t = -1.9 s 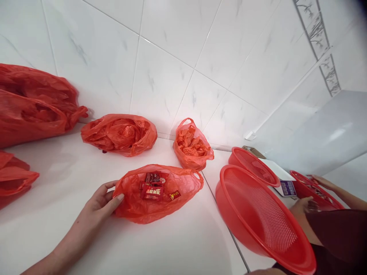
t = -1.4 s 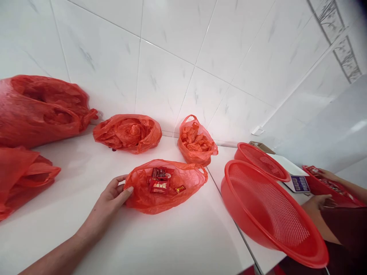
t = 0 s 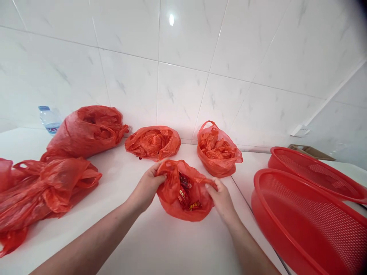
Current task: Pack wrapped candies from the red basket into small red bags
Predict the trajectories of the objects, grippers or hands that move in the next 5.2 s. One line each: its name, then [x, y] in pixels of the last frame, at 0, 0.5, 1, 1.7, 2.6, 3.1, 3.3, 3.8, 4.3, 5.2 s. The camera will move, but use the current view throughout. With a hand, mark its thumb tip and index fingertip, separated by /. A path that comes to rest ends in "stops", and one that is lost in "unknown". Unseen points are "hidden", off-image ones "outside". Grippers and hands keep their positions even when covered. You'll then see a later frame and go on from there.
small red plastic bag with candies: [185, 192] [181, 181] [177, 179] [174, 195] [182, 189] [183, 197] [182, 200] [181, 200] [179, 206] [174, 220]
right hand: [206, 182]/[205, 182] [227, 152]/[227, 157] [223, 140]/[220, 143] [191, 186]/[190, 182] [205, 180]/[205, 173] [194, 185]/[190, 181] [194, 186]/[187, 185] [205, 184]/[199, 170] [202, 179]/[201, 181] [184, 191]/[178, 194]

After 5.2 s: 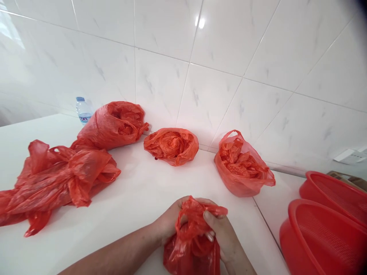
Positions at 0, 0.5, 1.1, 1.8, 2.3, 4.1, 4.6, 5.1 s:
small red plastic bag with candies: [192, 243] [194, 249] [193, 246] [202, 239] [208, 231] hidden [33, 166] [33, 166]
left hand: [206, 213]/[205, 211] [199, 199]/[203, 203] [192, 196]/[198, 198] [192, 213]/[207, 201] outside [117, 182]/[108, 167] [181, 219]/[183, 196] [178, 223]/[178, 199]
right hand: [206, 209]/[197, 209] [206, 207]/[198, 199] [199, 212]/[197, 204] [221, 202]/[217, 197] [226, 198]/[220, 193] [207, 207]/[202, 205] [207, 209]/[201, 206] [188, 213]/[194, 194]

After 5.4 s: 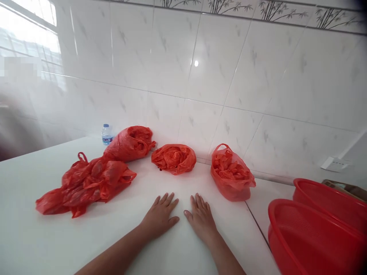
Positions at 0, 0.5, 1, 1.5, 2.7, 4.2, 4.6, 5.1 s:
left hand: [178, 219]/[179, 200] [177, 217]/[179, 199] [177, 219]/[178, 199] [182, 213]/[182, 194] [180, 212]/[181, 198] [180, 212]/[181, 198] [179, 210]/[179, 196] [176, 208]/[177, 195]
right hand: [186, 211]/[192, 197] [182, 199]/[191, 186] [182, 194]/[191, 182] [186, 193]/[190, 182] [194, 197]/[199, 189] [195, 202]/[200, 195] [196, 203]/[200, 196] [191, 203]/[195, 193]

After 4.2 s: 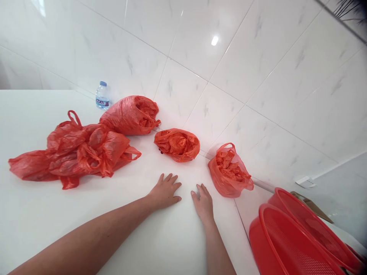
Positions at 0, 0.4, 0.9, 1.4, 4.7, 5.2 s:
left hand: [181, 198]/[182, 185] [180, 196]/[179, 182] [177, 193]/[178, 181] [174, 193]/[179, 181] [181, 195]/[179, 196] unknown

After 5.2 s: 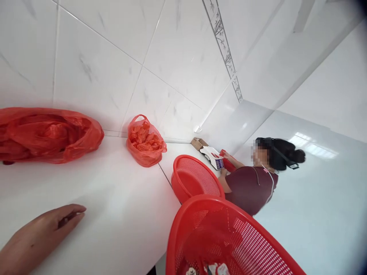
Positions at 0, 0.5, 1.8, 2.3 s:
red perforated plastic basket: hidden [203, 186] [191, 159] [191, 159]

